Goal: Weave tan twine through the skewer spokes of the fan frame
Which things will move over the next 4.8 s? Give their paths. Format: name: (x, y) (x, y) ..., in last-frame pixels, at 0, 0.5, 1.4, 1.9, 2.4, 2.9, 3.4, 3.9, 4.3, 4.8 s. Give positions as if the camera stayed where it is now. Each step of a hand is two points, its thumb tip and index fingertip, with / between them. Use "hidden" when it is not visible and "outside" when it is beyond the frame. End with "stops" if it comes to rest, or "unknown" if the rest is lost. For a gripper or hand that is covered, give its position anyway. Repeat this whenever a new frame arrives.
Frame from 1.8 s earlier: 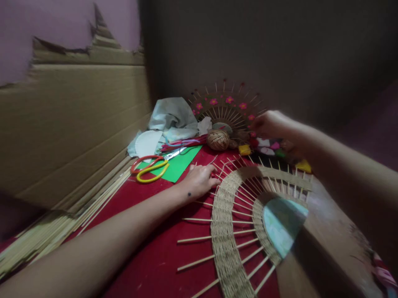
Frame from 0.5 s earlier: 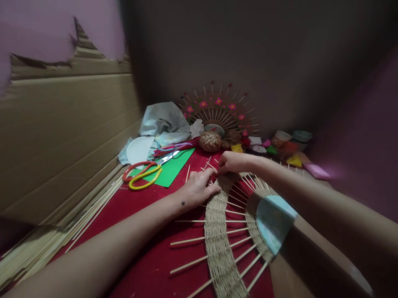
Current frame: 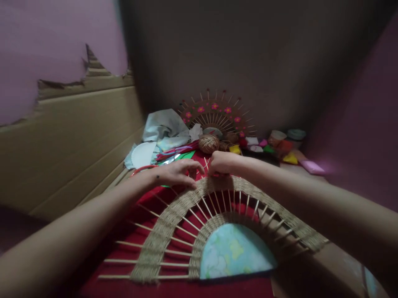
tan twine strand: (208, 170) (210, 171) (221, 166) (222, 167) (231, 174) (235, 174) (236, 170) (236, 169) (244, 171) (252, 178)
left hand: (198, 186)/(205, 175) (200, 175)/(208, 163) (216, 176)/(216, 163) (214, 177)/(216, 168) (211, 181)/(215, 181) (222, 181)/(223, 172) (224, 180)/(226, 180) (225, 180)/(228, 180) (224, 180)/(226, 180) (223, 182)/(224, 183)
right hand: (210, 176)/(213, 177) (213, 177)/(216, 179) (229, 156)/(227, 158) (230, 159)/(229, 159) (241, 178)/(238, 181) (243, 177)/(240, 179) (244, 166)/(242, 166) (243, 163)/(243, 163) (254, 170)/(252, 172) (258, 190)/(258, 191)

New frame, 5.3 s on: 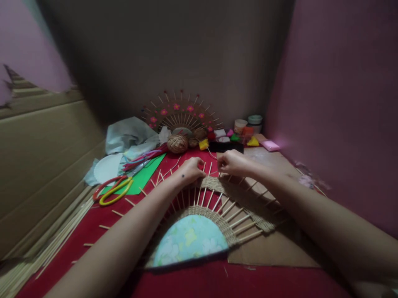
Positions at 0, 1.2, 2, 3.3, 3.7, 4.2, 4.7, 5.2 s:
woven skewer fan frame with blue floral center: (192, 210) (187, 207) (184, 207) (181, 204) stops
tan twine strand: (216, 166) (217, 162) (219, 161) (227, 155) (228, 161) (219, 160) (221, 156) (222, 155)
left hand: (206, 176)/(206, 166) (202, 169)/(204, 163) (204, 171)/(207, 167) (207, 168)/(207, 155) (204, 167)/(204, 155) (203, 170)/(203, 160) (215, 171)/(214, 170) (220, 177)/(222, 173)
right hand: (222, 169)/(220, 172) (226, 170)/(221, 172) (228, 171)/(224, 174) (239, 163)/(236, 165) (238, 163)/(233, 167) (230, 175)/(226, 178) (233, 170)/(228, 173) (232, 165)/(228, 167)

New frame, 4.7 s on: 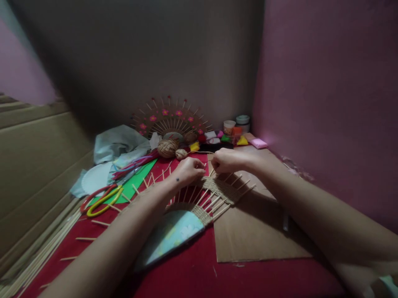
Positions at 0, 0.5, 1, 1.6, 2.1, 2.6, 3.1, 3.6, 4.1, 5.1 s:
tan twine strand: (209, 157) (210, 155) (222, 149) (220, 153) (218, 154) (221, 151) (224, 157) (227, 158) (226, 156) (239, 167)
small tan twine ball: (181, 154) (181, 154) (192, 156) (205, 158) stops
left hand: (204, 173)/(204, 172) (211, 177)/(212, 174) (210, 178)/(212, 177) (211, 177)/(213, 177) (211, 173)/(211, 173) (218, 171)/(217, 173) (220, 175)/(222, 177) (219, 176)/(223, 178) (220, 188)/(222, 176) (241, 200)/(233, 190)
right hand: (221, 169)/(218, 173) (220, 165)/(217, 167) (232, 140)/(228, 142) (235, 163)/(224, 160) (227, 170)/(224, 174) (233, 167)/(230, 172) (241, 166)/(236, 169) (243, 171)/(239, 175) (238, 182)/(236, 186) (255, 177)/(252, 178)

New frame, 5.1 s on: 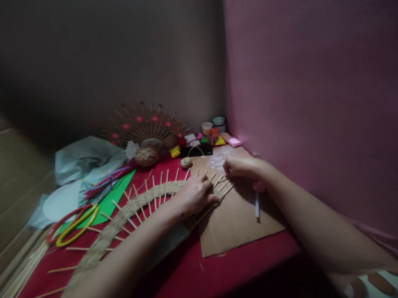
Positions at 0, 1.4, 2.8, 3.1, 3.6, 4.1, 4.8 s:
woven skewer fan frame with blue floral center: (151, 214) (153, 215) (148, 220) (147, 222) (145, 226) (156, 222) (147, 208)
tan twine strand: (218, 168) (223, 170) (214, 174) (205, 172) (219, 175) stops
left hand: (220, 199)/(214, 191) (217, 207)/(216, 190) (215, 207)/(221, 189) (216, 208)/(219, 191) (214, 220)/(215, 206) (118, 209)/(118, 208) unknown
right hand: (232, 175)/(229, 176) (235, 178)/(232, 179) (224, 190)/(226, 190) (214, 185)/(208, 185) (187, 191)/(181, 184) (194, 225)/(180, 193) (188, 232)/(178, 192)

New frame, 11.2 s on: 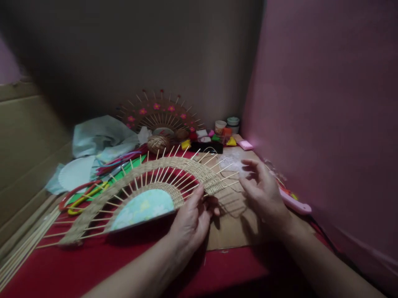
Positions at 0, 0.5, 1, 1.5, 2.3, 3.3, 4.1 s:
tan twine strand: (240, 169) (225, 192) (225, 196) (236, 178) (221, 186) (229, 169) (228, 165)
left hand: (205, 185)/(207, 187) (208, 184)/(211, 184) (213, 189)/(214, 192) (213, 196)/(211, 197) (216, 198)/(221, 195) (217, 202)/(222, 201) (216, 202)/(221, 201)
right hand: (243, 175)/(245, 160) (228, 191)/(229, 195) (229, 194)/(228, 199) (238, 179)/(242, 182) (223, 187)/(221, 195) (231, 170)/(232, 173) (230, 163)/(235, 165)

